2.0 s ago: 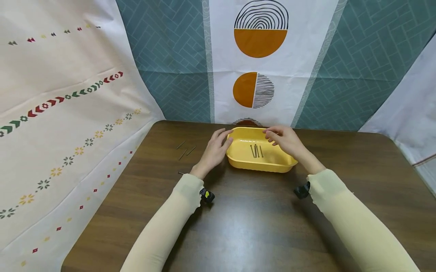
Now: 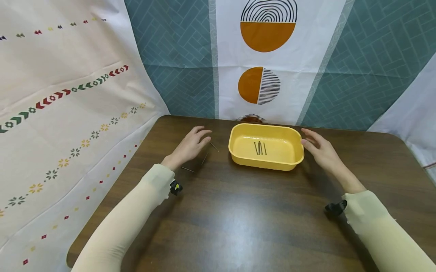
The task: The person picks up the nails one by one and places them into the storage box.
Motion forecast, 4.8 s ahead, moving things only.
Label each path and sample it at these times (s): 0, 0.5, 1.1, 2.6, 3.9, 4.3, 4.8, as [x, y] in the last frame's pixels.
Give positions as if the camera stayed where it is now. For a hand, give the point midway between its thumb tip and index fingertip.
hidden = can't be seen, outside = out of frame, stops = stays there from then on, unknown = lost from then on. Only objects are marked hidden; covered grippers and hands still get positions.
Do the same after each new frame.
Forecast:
left hand: [209, 135] [207, 139] [206, 141] [205, 143] [199, 140] [198, 141] [197, 143]

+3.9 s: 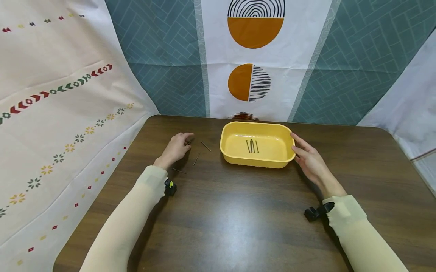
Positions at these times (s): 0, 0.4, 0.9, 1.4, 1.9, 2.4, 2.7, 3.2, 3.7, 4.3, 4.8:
thin dark metal nail: hidden hidden hidden hidden hidden hidden hidden hidden [225, 137] [236, 139] [241, 141]
left hand: [190, 141] [188, 141] [187, 144] [195, 140] [200, 139] [203, 137] [205, 136] [215, 133] [226, 130] [236, 134] [241, 136]

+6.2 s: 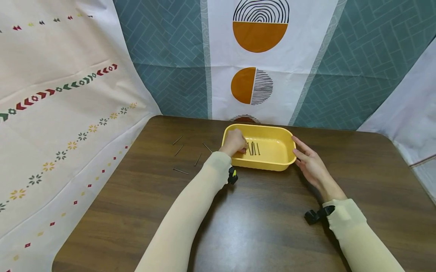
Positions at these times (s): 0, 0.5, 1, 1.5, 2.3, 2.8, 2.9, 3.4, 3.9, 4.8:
left hand: [245, 147] [247, 144] [247, 137] [237, 125] [208, 122] [183, 124] [180, 124] [175, 126] [174, 128] [178, 137]

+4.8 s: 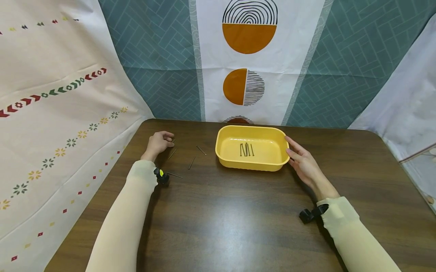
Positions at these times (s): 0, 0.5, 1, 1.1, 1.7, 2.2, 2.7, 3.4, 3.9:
thin dark metal nail: [173, 142] [175, 141] [183, 140] [184, 139] [194, 137] [207, 135] [215, 135] [231, 132] [240, 135]
left hand: [171, 140] [172, 140] [175, 138] [177, 137] [192, 132] [205, 131] [213, 131] [231, 128] [241, 132]

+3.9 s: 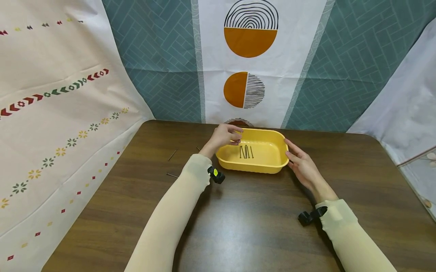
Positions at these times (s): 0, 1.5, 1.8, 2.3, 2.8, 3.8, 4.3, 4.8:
thin dark metal nail: [240, 137] [255, 147] [254, 149] [251, 152] stops
left hand: [241, 134] [255, 144] [255, 146] [252, 147] [253, 146] [243, 126] [222, 121] [208, 122]

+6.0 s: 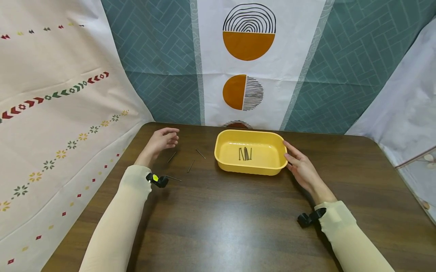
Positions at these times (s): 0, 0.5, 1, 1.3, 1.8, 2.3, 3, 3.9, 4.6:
thin dark metal nail: [172, 157] [172, 157] [172, 156] [172, 155] [173, 153] [175, 151] [183, 145] [205, 144] [217, 141]
left hand: [175, 132] [169, 139] [169, 147] [172, 152] [171, 151] [174, 148] [181, 143] [202, 141] [216, 138]

